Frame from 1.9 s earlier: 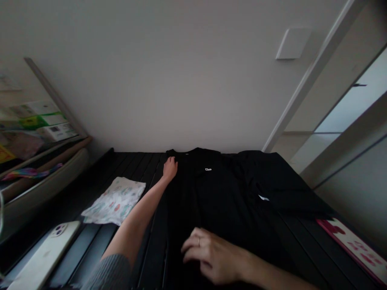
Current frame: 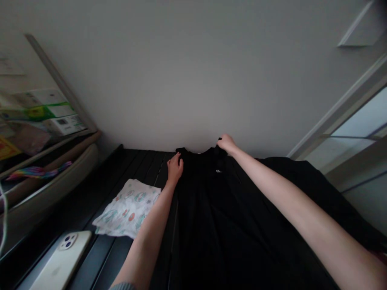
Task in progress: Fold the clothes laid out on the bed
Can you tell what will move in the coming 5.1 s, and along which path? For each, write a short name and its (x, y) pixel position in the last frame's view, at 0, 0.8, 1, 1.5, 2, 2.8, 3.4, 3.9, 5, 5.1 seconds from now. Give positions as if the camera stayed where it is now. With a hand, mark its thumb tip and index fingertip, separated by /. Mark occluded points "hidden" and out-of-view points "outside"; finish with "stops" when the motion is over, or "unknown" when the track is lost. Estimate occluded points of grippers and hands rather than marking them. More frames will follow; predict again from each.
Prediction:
black T-shirt with small white chest logo: (223, 213) (213, 225) (218, 236) (224, 266) (220, 250) (223, 262) (223, 263) (223, 271) (210, 218) (210, 217)
left hand: (180, 160)/(181, 154) (190, 167)/(190, 161) (189, 170)/(187, 163) (224, 252)/(240, 235) outside outside outside outside (205, 198)/(200, 185) (204, 197)/(199, 184)
right hand: (217, 145)/(217, 144) (230, 220)/(225, 209) (275, 273)/(274, 265) outside outside outside outside outside (215, 200)/(215, 186) (215, 199)/(215, 186)

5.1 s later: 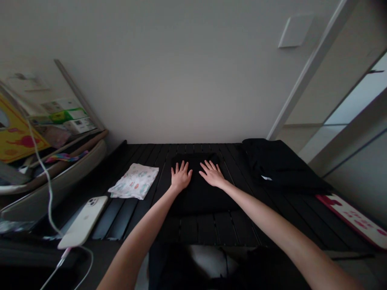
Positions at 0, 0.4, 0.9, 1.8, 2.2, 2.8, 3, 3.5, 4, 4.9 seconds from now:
black T-shirt with small white chest logo: (197, 187) (199, 185) (207, 184) (282, 159) (278, 157) stops
white patterned baby shirt: (135, 182) (135, 182) (135, 182) (135, 182) (135, 182) (192, 173) (203, 177) (206, 170) (201, 172) (210, 177)
left hand: (191, 171)/(188, 163) (178, 177)/(173, 168) (191, 172)/(185, 160) (232, 166)/(232, 155) (174, 169)/(172, 160) (194, 171)/(196, 172) (202, 174)/(203, 170) (219, 178)/(219, 178) (175, 169)/(174, 165) (208, 163)/(207, 165)
right hand: (200, 172)/(201, 164) (217, 172)/(223, 169) (223, 166)/(221, 162) (251, 156)/(249, 150) (222, 175)/(222, 167) (225, 173)/(223, 165) (226, 174)/(224, 165) (226, 176)/(223, 175) (226, 181)/(225, 182) (244, 168)/(236, 168)

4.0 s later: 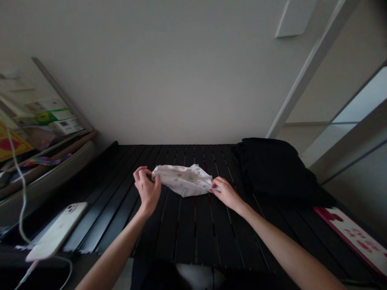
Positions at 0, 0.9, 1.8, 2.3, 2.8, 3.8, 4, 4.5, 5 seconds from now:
white patterned baby shirt: (184, 180) (197, 183) (197, 187) (189, 195) (189, 194) (189, 193) (195, 192) (200, 194) (200, 195)
left hand: (155, 177)/(153, 172) (196, 168)/(195, 170) unknown
right hand: (214, 189)/(212, 190) (233, 176)/(224, 175) (239, 158)/(238, 154) (202, 172)/(200, 165) (203, 186)/(204, 174) (159, 222)/(150, 221) (180, 215)/(173, 211) (216, 171)/(222, 165) (203, 157)/(206, 156)

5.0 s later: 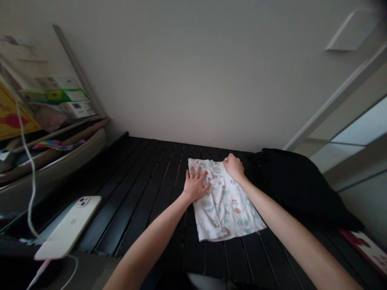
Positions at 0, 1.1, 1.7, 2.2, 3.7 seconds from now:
white patterned baby shirt: (222, 201) (209, 199) (211, 220) (213, 222) (217, 185)
left hand: (211, 185)/(207, 172) (203, 181)/(204, 171) (199, 184)/(206, 178) (199, 182)/(204, 179) (208, 182)/(209, 178)
right hand: (226, 161)/(227, 161) (231, 246)/(222, 234) (228, 266)/(213, 246) (228, 274)/(216, 272) (230, 179)/(229, 177)

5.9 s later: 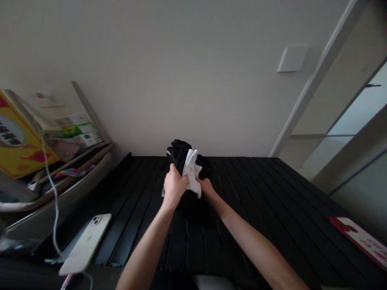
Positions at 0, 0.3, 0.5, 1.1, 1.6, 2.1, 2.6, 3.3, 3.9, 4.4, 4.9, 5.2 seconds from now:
white patterned baby shirt: (192, 172) (149, 148) (149, 180) (163, 178) stops
stack of folded black and gray clothes: (186, 179) (129, 158) (117, 177) (132, 180) stops
black T-shirt with faint chest mark: hidden hidden hidden (124, 173) (131, 178) (163, 192) (169, 191) (210, 188) (209, 197) (209, 215) (210, 218) (216, 223)
left hand: (185, 177)/(177, 168) (132, 152)/(129, 145) (141, 161)/(133, 152) (139, 171)/(139, 176) (152, 167)/(152, 169) (192, 182)/(195, 180) (164, 189)/(168, 186) (194, 192)/(196, 183) (212, 238)/(214, 238) (202, 198)/(199, 187) (190, 211)/(193, 210) (180, 211)/(180, 214)
right hand: (193, 176)/(195, 183) (141, 168)/(139, 174) (157, 182)/(158, 181) (184, 193)/(183, 191) (190, 188)/(189, 187) (198, 186)/(199, 179) (194, 199)/(188, 195) (242, 181)/(241, 176) (232, 174)/(230, 173) (240, 173)/(247, 173) (244, 185)/(239, 175) (248, 181)/(245, 173)

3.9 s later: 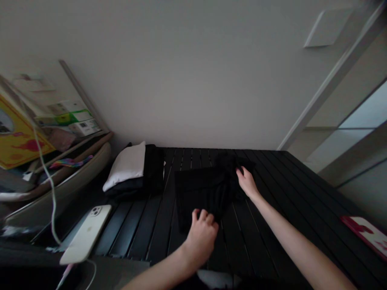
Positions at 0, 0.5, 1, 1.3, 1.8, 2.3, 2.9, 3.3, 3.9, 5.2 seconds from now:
black T-shirt with faint chest mark: (212, 192) (211, 209) (212, 213) (219, 218) (229, 215) (221, 201) (216, 190) (213, 188) (215, 190) (223, 207)
left hand: (214, 235)/(216, 234) (204, 192)/(201, 180) (191, 206)/(194, 204) (181, 206)/(181, 209) (225, 184)/(223, 178) (175, 162)/(177, 163) (202, 158)/(200, 156) (198, 162)/(185, 157) (201, 155)/(198, 150) (191, 218)/(190, 196)
right hand: (237, 168)/(235, 167) (246, 167)/(253, 167) (248, 179)/(244, 168) (253, 176)/(250, 166) (244, 170)/(242, 163) (238, 164)/(241, 160) (215, 170)/(219, 161) (214, 169)/(221, 161) (220, 155)/(225, 151) (276, 215)/(274, 196)

